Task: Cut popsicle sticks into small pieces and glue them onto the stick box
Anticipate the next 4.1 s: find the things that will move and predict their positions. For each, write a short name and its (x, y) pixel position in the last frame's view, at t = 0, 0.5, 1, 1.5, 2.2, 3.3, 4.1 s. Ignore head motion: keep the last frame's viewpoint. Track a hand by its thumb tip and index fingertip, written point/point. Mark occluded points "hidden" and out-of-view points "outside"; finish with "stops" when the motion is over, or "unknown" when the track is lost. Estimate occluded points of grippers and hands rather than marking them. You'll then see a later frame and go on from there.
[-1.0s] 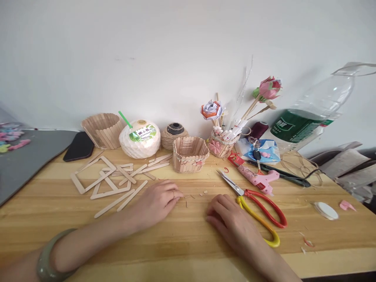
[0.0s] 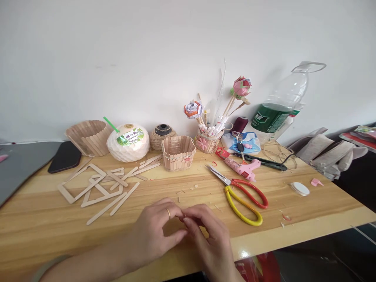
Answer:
tiny wood sliver: (183, 218) (187, 216) (188, 216) (187, 217) (183, 215) (178, 200) hidden
left hand: (186, 221)/(184, 224) (184, 213)/(184, 221) (184, 221)/(187, 219) (183, 216)/(183, 220) (181, 211)/(181, 218) (175, 196)/(174, 199) (163, 174)/(161, 176)
right hand: (187, 217)/(180, 218) (192, 213)/(184, 218) (193, 211)/(192, 211) (191, 213)/(191, 214) (185, 214)/(183, 222) (202, 210)/(200, 195) (200, 241)/(200, 199)

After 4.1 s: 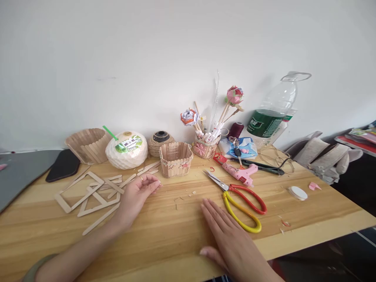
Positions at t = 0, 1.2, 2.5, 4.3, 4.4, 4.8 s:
popsicle stick box with pink bow: (176, 159) (176, 159) (176, 159) hidden (237, 149) (189, 158)
left hand: (160, 181)/(158, 183) (161, 183)/(159, 185) (159, 184)/(163, 188) (148, 174)/(155, 173) (148, 174)/(155, 174) (143, 171)/(151, 171)
right hand: (197, 249)/(198, 206) (196, 233)/(196, 192) (214, 175)/(214, 184) unknown

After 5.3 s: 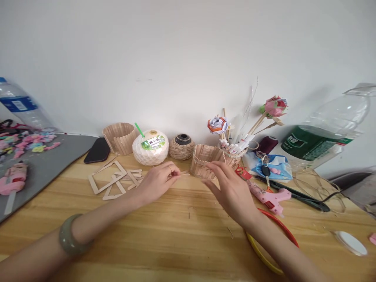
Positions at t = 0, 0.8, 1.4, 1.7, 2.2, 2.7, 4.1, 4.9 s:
red and yellow scissors: (257, 222) (257, 222) (257, 222) (257, 222) (257, 222) (256, 219) (246, 270) (247, 276)
popsicle stick: (180, 175) (205, 177) (178, 176) (183, 181) (200, 249) (176, 221) (203, 234) (204, 240)
popsicle stick: hidden hidden (171, 168) (174, 178) stops
left hand: (177, 174)/(179, 176) (173, 168)/(173, 173) (173, 171)/(176, 173) (175, 178)/(174, 182) (197, 255)/(196, 263) (182, 226)/(183, 212) (209, 240)/(208, 248) (215, 250)/(209, 267)
right hand: (204, 176)/(205, 164) (217, 174)/(211, 174) (185, 177)/(184, 164) (196, 183)/(191, 188) (210, 243)/(214, 253) (264, 239)/(262, 222) outside/(242, 276) unknown

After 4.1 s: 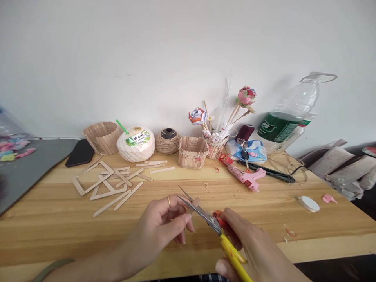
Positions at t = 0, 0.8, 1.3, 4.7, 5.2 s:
red and yellow scissors: (221, 230) (221, 235) (221, 238) (221, 211) (239, 210)
popsicle stick: (188, 211) (189, 217) (188, 216) (160, 182) (160, 182)
left hand: (191, 214)/(190, 220) (196, 220)/(192, 236) (195, 220)/(192, 233) (128, 170)/(135, 171) (129, 168)/(132, 169)

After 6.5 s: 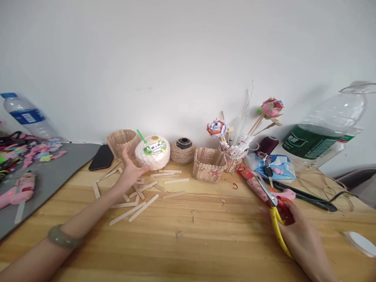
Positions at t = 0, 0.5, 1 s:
red and yellow scissors: (277, 207) (281, 214) (281, 216)
left hand: (152, 164)/(129, 144) (156, 164)/(139, 144) (161, 173)/(145, 142)
right hand: (263, 209)/(270, 205) (265, 210)/(277, 215) (266, 210)/(276, 214)

